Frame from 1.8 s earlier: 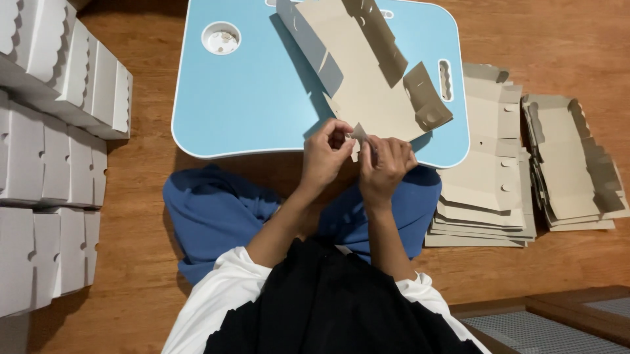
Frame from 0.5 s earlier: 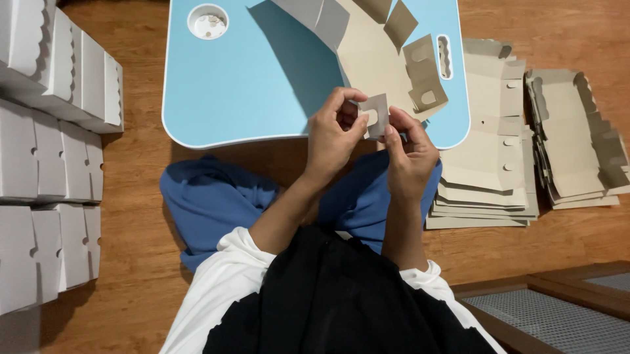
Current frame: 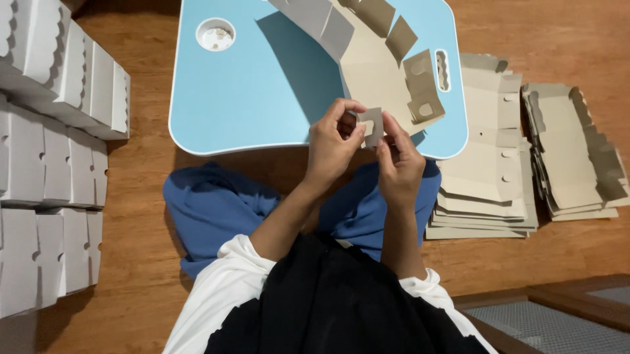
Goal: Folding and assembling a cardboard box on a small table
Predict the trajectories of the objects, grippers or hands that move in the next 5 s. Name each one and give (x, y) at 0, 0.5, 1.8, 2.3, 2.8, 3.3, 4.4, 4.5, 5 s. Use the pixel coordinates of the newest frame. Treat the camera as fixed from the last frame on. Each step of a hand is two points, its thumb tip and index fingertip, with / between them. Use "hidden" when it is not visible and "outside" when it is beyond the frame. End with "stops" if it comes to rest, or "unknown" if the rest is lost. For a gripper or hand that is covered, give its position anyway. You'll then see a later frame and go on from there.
white and brown cardboard box: (369, 61) (363, 58) (365, 65) (360, 60) (354, 59) (347, 58) stops
left hand: (364, 126)/(363, 111) (358, 128)/(357, 112) (362, 124)/(360, 108) (354, 125)/(352, 109) (351, 127)/(347, 109) (344, 130)/(333, 108) (341, 130)/(322, 108) (341, 131)/(323, 110) (342, 130)/(334, 130)
right hand: (382, 138)/(387, 114) (370, 132)/(364, 113) (383, 132)/(386, 112) (376, 130)/(374, 110) (373, 136)/(368, 105) (356, 132)/(354, 111) (350, 134)/(344, 120) (350, 135)/(344, 119) (351, 124)/(345, 118)

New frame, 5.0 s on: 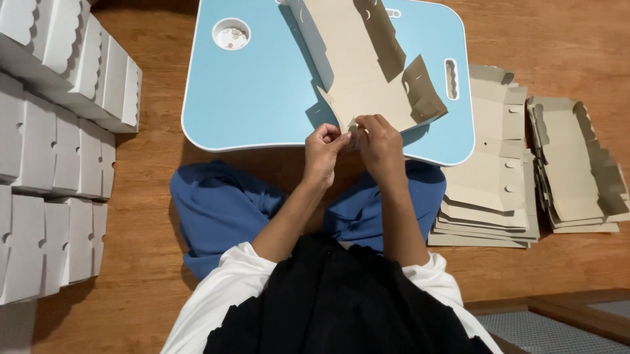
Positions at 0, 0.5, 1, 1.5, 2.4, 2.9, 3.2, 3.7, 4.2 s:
white and brown cardboard box: (356, 63) (358, 59) (373, 60) (325, 63) (332, 60) (347, 75) (356, 85) (336, 98) (324, 111)
left hand: (352, 134)/(343, 133) (352, 125)/(348, 129) (346, 128)/(337, 134) (328, 123)/(320, 136) (300, 127)/(294, 129) (301, 140)/(290, 143) (304, 143)/(295, 145) (391, 83)/(370, 95) (367, 75)/(370, 74)
right hand: (361, 129)/(356, 122) (366, 129)/(356, 119) (348, 132)/(348, 124) (323, 131)/(315, 120) (407, 99)/(399, 89) (424, 103)/(402, 88) (397, 128)/(412, 100) (372, 160)/(389, 119) (372, 167)/(380, 131)

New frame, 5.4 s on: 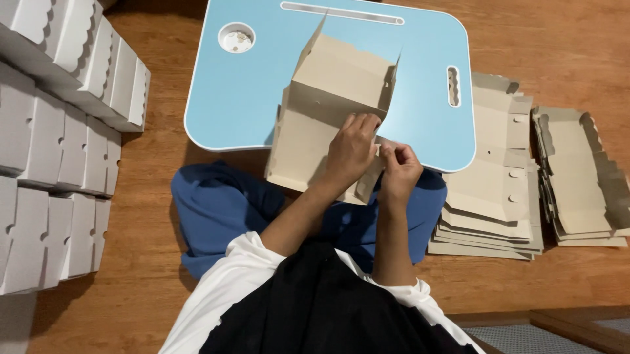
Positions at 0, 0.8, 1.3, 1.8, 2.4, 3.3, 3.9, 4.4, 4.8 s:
white and brown cardboard box: (335, 110) (342, 93) (339, 97) (341, 98) (348, 93) (347, 90) (345, 94) (346, 91) (367, 89)
left hand: (367, 145)/(378, 125) (380, 137)/(387, 120) (374, 136)/(376, 132) (376, 141)/(383, 132) (383, 143)/(389, 128) (382, 140)/(386, 120) (381, 145)/(390, 123) (380, 156)/(403, 121) (302, 90)/(291, 60)
right hand: (385, 144)/(385, 149) (386, 135)/(400, 127) (390, 132)/(404, 125) (392, 133)/(406, 127) (392, 129)/(407, 123) (392, 129)/(399, 124) (392, 128)/(392, 132) (385, 134)/(400, 115) (413, 117)/(418, 105)

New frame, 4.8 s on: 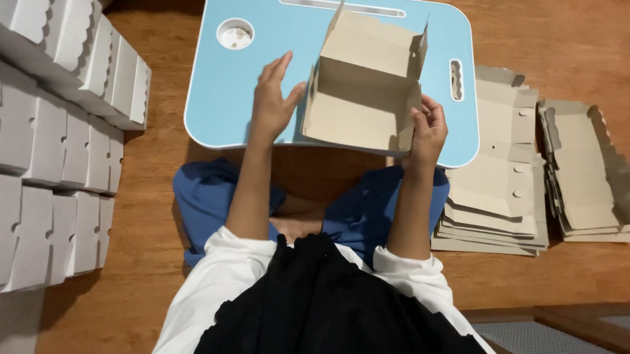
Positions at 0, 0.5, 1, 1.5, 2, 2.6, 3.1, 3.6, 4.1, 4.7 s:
white and brown cardboard box: (368, 81) (363, 71) (372, 72) (372, 97) (355, 115) (381, 42) (375, 22) (358, 33) (365, 40) (361, 69)
left hand: (301, 83)/(290, 52) (312, 78)/(311, 63) (319, 96)/(315, 70) (330, 114)/(328, 108) (335, 78)/(328, 85) (325, 37)/(321, 20) (322, 39)/(312, 25) (322, 41)/(313, 28) (325, 52)/(320, 45) (314, 74)/(309, 54)
right hand: (415, 109)/(420, 97) (412, 71)/(420, 62) (328, 61)/(327, 84) (345, 114)/(344, 108) (349, 95)/(352, 96) (342, 48)/(338, 38) (338, 50)/(337, 40) (330, 49)/(330, 35) (330, 70)/(329, 51) (334, 89)/(324, 69)

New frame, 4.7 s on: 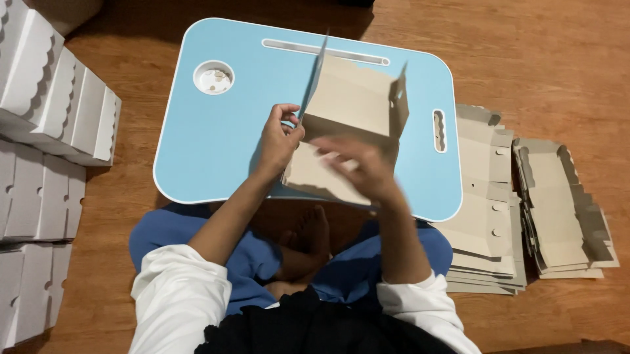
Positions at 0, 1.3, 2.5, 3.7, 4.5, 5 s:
white and brown cardboard box: (349, 128) (355, 115) (355, 115) (348, 125) (359, 117) (348, 122)
left hand: (301, 131)/(296, 110) (308, 122)/(294, 84) (325, 140)/(315, 107) (403, 143)/(402, 144) stops
right hand: (323, 161)/(313, 141) (402, 118)/(411, 98) (386, 130)/(440, 106) (410, 142)/(423, 133) (411, 143)/(436, 135) (406, 144)/(431, 133)

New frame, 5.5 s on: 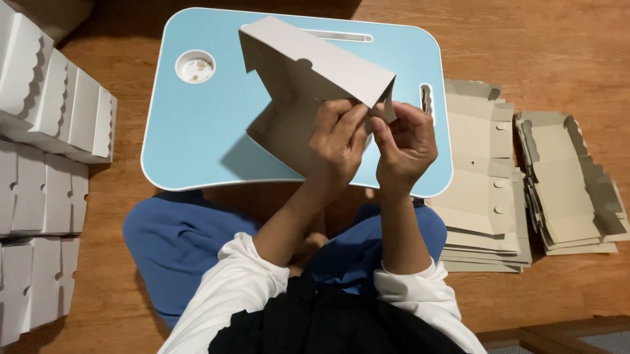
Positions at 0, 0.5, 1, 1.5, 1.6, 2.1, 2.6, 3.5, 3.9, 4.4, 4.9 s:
white and brown cardboard box: (310, 95) (305, 113) (327, 121) (319, 134) (301, 137) (313, 145) (315, 127) (317, 100) (316, 96) (318, 101) (319, 107)
left hand: (367, 112)/(370, 106) (366, 125)/(370, 111) (343, 158)/(357, 126) (266, 125)/(242, 79) (260, 124)/(227, 83) (281, 153)/(250, 109) (276, 124)/(273, 114) (280, 121)/(276, 130) (280, 127)/(277, 133) (277, 123)/(274, 129) (273, 123)/(270, 130)
right hand: (375, 116)/(395, 106) (371, 124)/(376, 117) (392, 113)/(420, 87) (389, 108)/(416, 70) (386, 115)/(437, 91) (294, 164)/(303, 153) (297, 105)/(297, 111) (299, 125)/(300, 121) (295, 127)/(297, 124) (295, 135)/(298, 130) (287, 135)/(289, 133)

